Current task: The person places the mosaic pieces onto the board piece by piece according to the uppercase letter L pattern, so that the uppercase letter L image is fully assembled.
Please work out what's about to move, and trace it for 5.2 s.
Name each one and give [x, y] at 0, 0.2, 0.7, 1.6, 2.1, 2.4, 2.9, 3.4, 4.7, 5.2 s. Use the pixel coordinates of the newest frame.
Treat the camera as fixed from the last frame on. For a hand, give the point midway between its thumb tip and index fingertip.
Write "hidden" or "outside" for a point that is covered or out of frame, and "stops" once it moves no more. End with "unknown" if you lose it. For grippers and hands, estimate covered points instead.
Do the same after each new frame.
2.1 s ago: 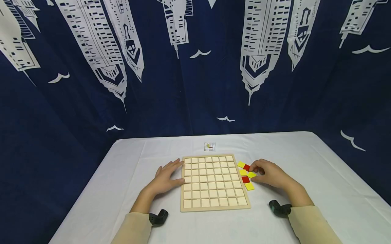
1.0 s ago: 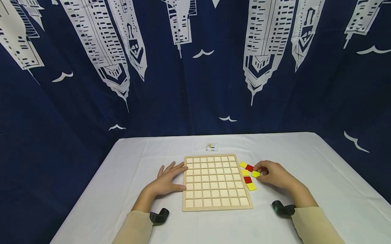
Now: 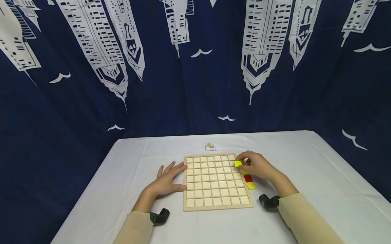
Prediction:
yellow square tile: [238, 163] [231, 162] [215, 161] [204, 164] stops
right hand: [242, 165] [235, 163] [219, 162] [209, 165] [209, 164] [209, 164] [210, 164] [219, 159] [247, 159] [247, 163]

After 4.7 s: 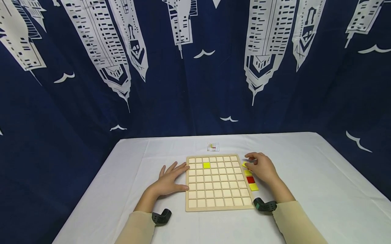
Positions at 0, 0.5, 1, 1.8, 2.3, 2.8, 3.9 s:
yellow square tile: [245, 165] [246, 164] [246, 164] [247, 165] [246, 163] [238, 159] [211, 166]
right hand: [250, 161] [250, 164] [250, 166] [250, 167] [248, 164] [242, 161] [215, 169]

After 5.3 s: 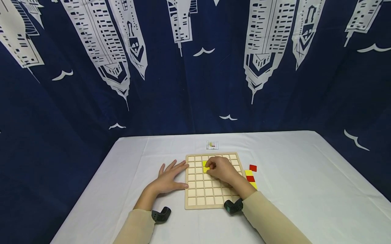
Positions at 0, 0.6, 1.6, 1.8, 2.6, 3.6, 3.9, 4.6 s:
right hand: [211, 170] [210, 167] [236, 161] [241, 161] [253, 168] [253, 170] stops

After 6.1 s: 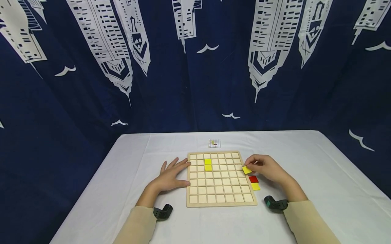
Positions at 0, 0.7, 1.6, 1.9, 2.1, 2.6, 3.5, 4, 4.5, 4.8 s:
yellow square tile: [247, 169] [228, 168] [212, 173] stops
right hand: [250, 167] [233, 169] [216, 173] [216, 173] [215, 173] [215, 175] [234, 166] [249, 173] [260, 183] [260, 186]

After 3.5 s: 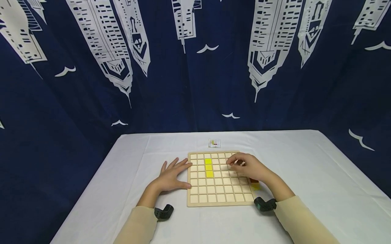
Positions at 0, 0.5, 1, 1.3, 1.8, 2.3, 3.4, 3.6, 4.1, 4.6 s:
yellow square tile: [256, 186] [256, 186] [256, 186] [256, 186] [255, 183] [256, 181] [248, 175] [243, 173] [231, 172] [221, 175]
right hand: [234, 166] [249, 173] [260, 183] [260, 185] [259, 183] [259, 182] [251, 176] [247, 174] [235, 173] [224, 176]

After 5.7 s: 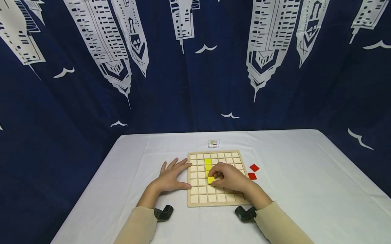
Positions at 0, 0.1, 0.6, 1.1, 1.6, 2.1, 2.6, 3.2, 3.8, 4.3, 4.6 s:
right hand: [215, 181] [214, 181] [214, 182] [214, 182] [219, 173] [232, 164] [247, 161] [255, 165] [256, 168] stops

